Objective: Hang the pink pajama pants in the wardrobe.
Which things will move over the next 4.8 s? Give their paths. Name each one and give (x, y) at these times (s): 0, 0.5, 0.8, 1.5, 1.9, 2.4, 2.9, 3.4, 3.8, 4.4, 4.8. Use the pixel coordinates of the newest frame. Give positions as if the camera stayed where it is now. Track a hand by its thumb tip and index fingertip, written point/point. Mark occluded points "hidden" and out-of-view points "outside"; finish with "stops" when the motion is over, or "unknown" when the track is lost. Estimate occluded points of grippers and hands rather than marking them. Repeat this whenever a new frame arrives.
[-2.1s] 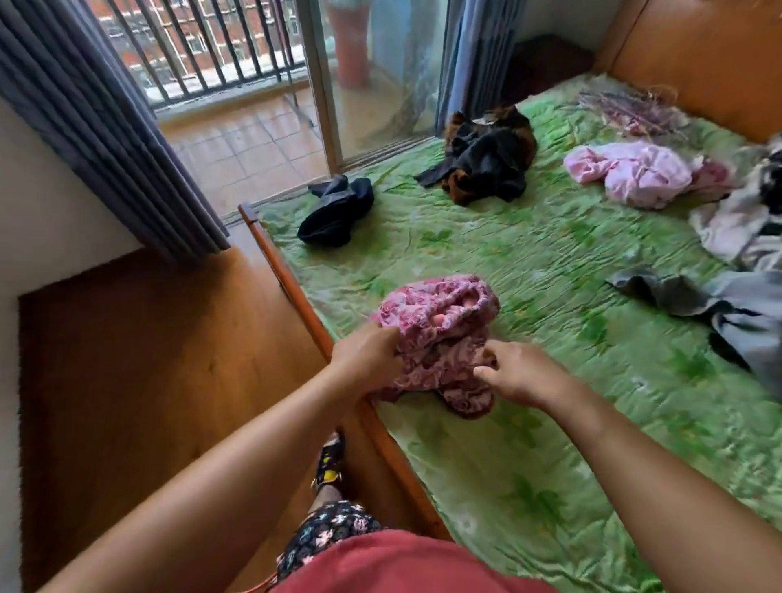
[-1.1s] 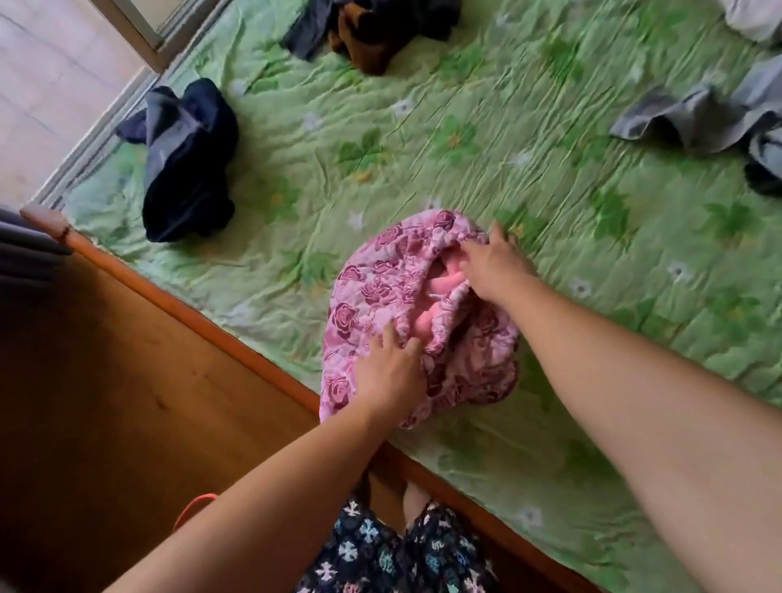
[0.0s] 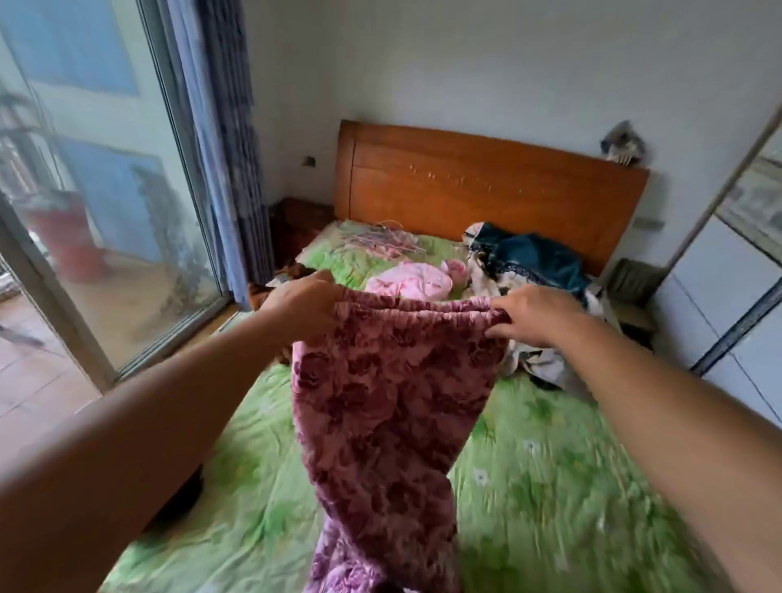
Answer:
pink floral pajama pants: (391, 428) (473, 312) (531, 287) (624, 313) (737, 416) outside hidden hidden outside outside outside
left hand: (339, 317)/(345, 308) (413, 147)/(416, 115) (469, 75)/(437, 43) (540, 71)/(521, 53) (723, 132)/(732, 151) outside unknown
right hand: (481, 334)/(485, 307) (656, 178)/(673, 141) outside outside outside unknown

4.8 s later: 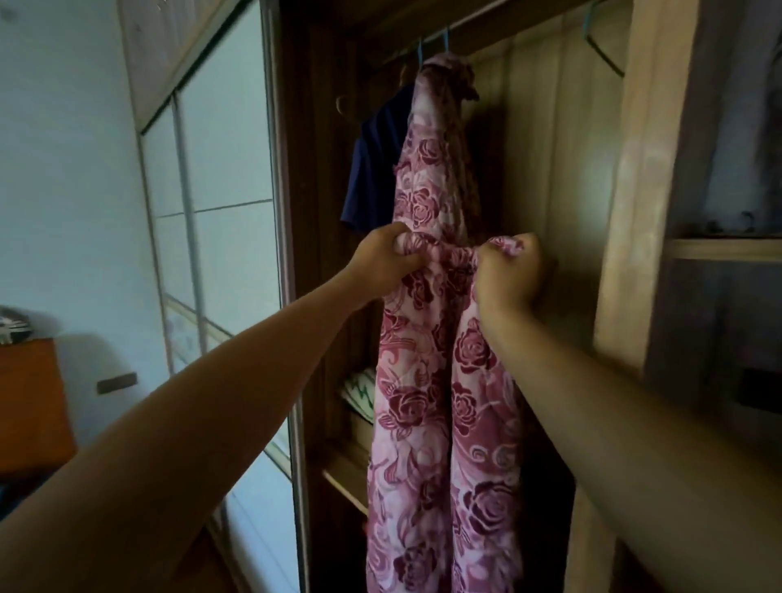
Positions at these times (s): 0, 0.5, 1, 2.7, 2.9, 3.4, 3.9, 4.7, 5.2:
pink floral pajama pants: (446, 410) (448, 373) (449, 360) (452, 481) (450, 478) (447, 437) hidden hidden hidden
blue wire hanger: (599, 43) (599, 43) (599, 43) (599, 43) (599, 43) (599, 43) (599, 43) (592, 16) (566, 134)
left hand: (427, 258)/(420, 250) (525, 256)/(514, 251) (509, 260)/(509, 254) (486, 410)/(483, 410) (490, 409)/(496, 407) (518, 315)/(537, 322) (513, 148)/(513, 112) (501, 105)/(504, 73) (524, 133)/(530, 137)
right hand: (490, 250)/(492, 247) (563, 269)/(564, 265) (577, 274)/(568, 276) (535, 462)/(554, 461) (525, 458)/(561, 444) (564, 336)/(580, 326) (561, 108)/(618, 96) outside outside

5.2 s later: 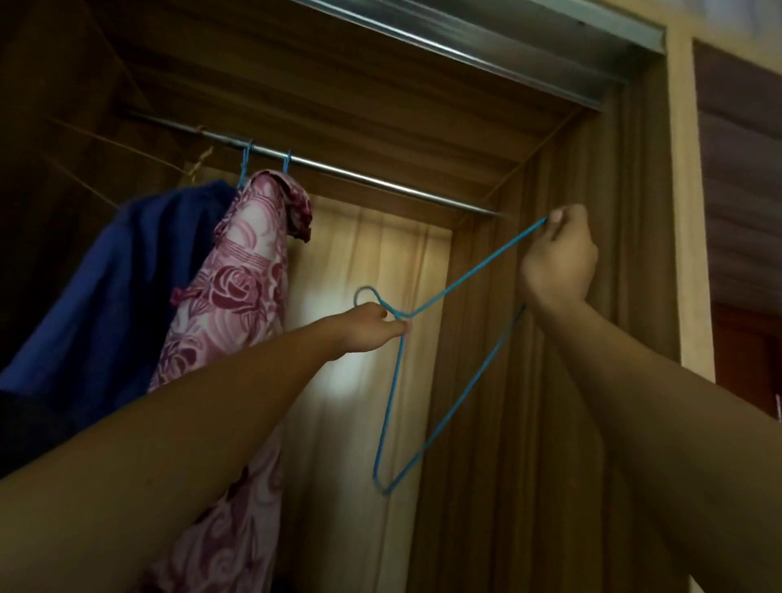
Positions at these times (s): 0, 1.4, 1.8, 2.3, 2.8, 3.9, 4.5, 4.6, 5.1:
pink floral pajama pants: hidden outside outside outside outside (452, 457) (490, 366) (480, 362) (470, 394)
blue wire hanger: (434, 336) outside (304, 572) (342, 541) (355, 529) (443, 292) (455, 216) (454, 212) (456, 266)
left hand: (411, 324)/(390, 321) outside (319, 531)/(307, 547) outside (208, 568)/(207, 578) (391, 311)/(376, 317) (447, 272)/(424, 254) (453, 267)/(434, 253) (456, 329)/(447, 299)
right hand: (566, 213)/(554, 221) outside outside/(384, 570) outside/(422, 567) (391, 580)/(420, 566) (506, 321)/(527, 305) (506, 202)/(517, 196) (503, 202)/(509, 194) (482, 269)/(483, 265)

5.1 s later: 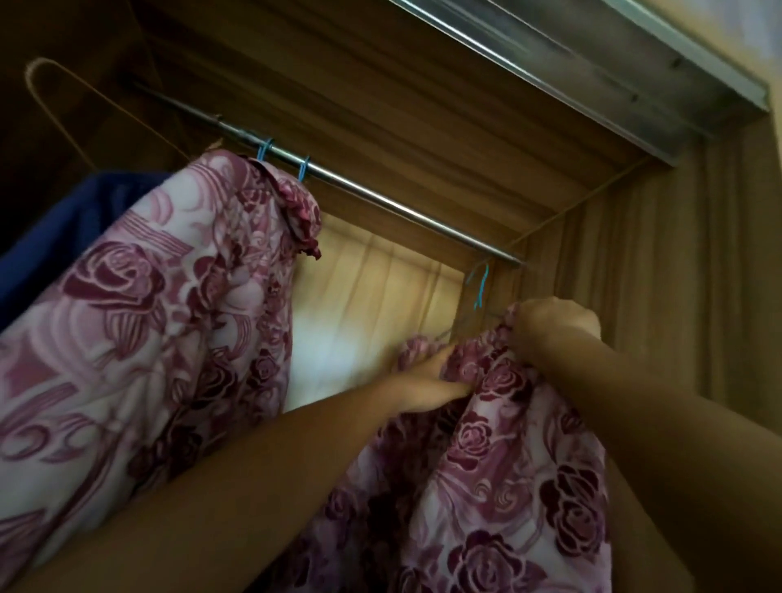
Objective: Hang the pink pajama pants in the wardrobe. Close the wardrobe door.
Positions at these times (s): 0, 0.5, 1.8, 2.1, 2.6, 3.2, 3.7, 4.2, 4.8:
pink floral pajama pants: (483, 471) (516, 446) outside outside outside stops
blue wire hanger: (477, 312) (502, 266) hidden hidden hidden hidden hidden hidden hidden
left hand: (475, 387)/(465, 349) (489, 379)/(473, 333) outside outside outside unknown
right hand: (514, 322)/(513, 316) (561, 258)/(569, 259) outside outside outside unknown

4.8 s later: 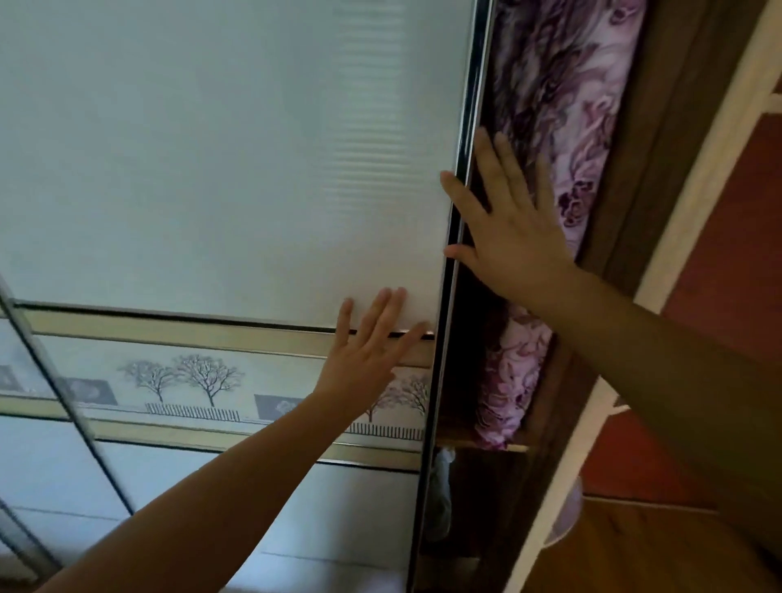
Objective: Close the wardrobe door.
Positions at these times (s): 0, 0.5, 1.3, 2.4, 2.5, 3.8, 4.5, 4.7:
white sliding wardrobe door with tree band: (244, 367) (318, 365) (358, 379) outside stops
left hand: (389, 378)/(418, 315) (444, 367)/(511, 329) (501, 384)/(550, 337) (64, 481)/(37, 450) (33, 491)/(3, 462) outside outside/(13, 338) outside
right hand: (453, 247)/(457, 168) (577, 257)/(600, 179) (630, 269)/(661, 185) (173, 406)/(183, 389) (144, 409)/(152, 392) (17, 357)/(51, 341) (7, 357)/(39, 310) (37, 354)/(52, 298)

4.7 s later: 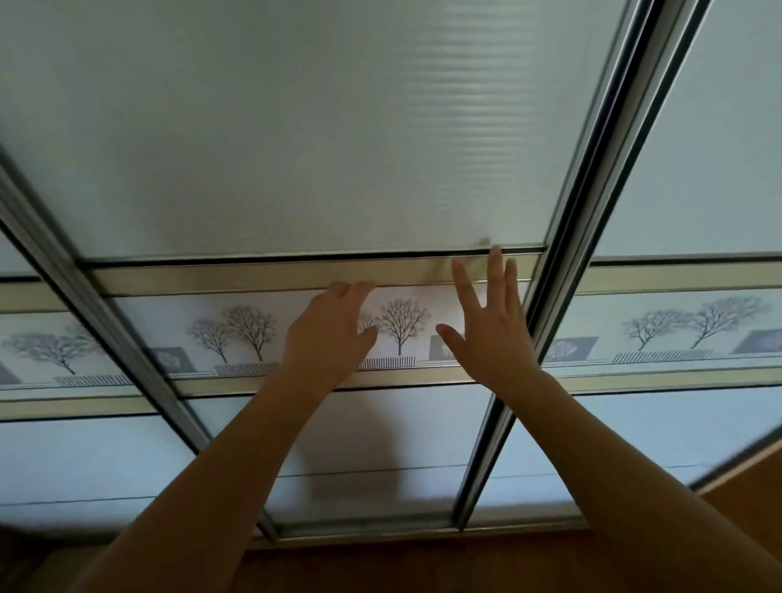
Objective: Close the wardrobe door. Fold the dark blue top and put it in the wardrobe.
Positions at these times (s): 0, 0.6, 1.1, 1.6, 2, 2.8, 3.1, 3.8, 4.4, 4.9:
white sliding wardrobe door with tree band: (324, 312) (309, 306) (277, 300) (229, 295) (201, 306) (137, 304) (119, 300) hidden hidden hidden
left hand: (376, 323)/(370, 277) (412, 230)/(386, 147) (385, 192)/(330, 121) (320, 164)/(241, 89) (253, 159)/(160, 82) (115, 169)/outside (102, 186)/outside (325, 294)/(321, 273) (477, 374)/(495, 345) outside
right hand: (438, 325)/(462, 258) (393, 343)/(399, 273) (423, 246)/(431, 215) (331, 251)/(331, 238) (260, 258)/(264, 249) (166, 299)/(151, 248) (162, 293)/(151, 258) (392, 304)/(397, 284) (533, 432)/(568, 420) outside

